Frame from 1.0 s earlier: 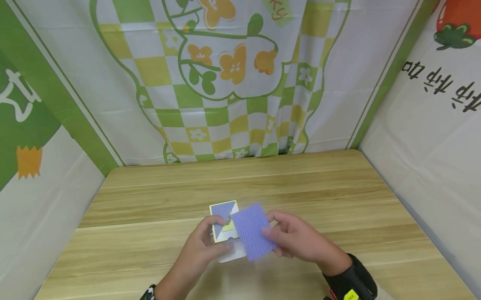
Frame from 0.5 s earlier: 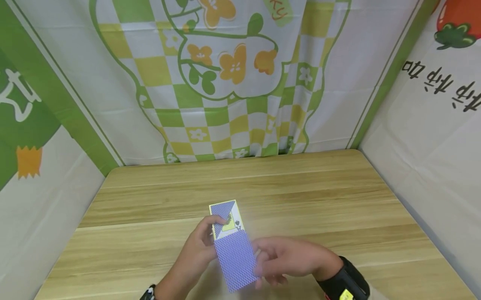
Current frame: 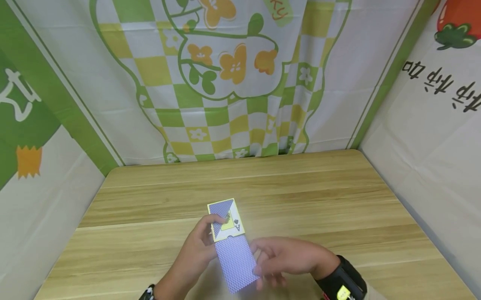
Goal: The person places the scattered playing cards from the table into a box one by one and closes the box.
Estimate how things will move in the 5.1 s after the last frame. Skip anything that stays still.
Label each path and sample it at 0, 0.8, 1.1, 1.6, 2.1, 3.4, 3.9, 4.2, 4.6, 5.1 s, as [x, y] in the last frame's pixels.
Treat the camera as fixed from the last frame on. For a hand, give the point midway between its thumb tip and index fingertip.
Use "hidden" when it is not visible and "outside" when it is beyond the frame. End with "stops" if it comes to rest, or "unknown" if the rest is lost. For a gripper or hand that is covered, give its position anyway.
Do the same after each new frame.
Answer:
blue-backed playing card: [238, 262] [234, 245] [236, 246] hidden hidden hidden hidden hidden hidden hidden
blue and yellow playing card box: [226, 219] [227, 219] [230, 222] [240, 233] [251, 275] [250, 250] [255, 241] [252, 239] stops
left hand: [221, 232] [221, 231] [226, 234] [233, 246] [241, 267] [219, 217] [239, 226] [239, 228] [240, 230] [236, 224]
right hand: [246, 265] [245, 242] [245, 233] [247, 221] [241, 260] [239, 228] [247, 214] [251, 211] [251, 213] [243, 223]

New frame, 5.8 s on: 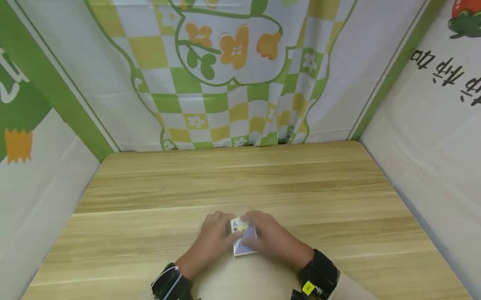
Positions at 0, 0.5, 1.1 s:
blue and yellow playing card box: [243, 236] [244, 234] [266, 179]
left hand: [233, 222] [235, 247] [256, 189]
right hand: [236, 228] [243, 244] [263, 187]

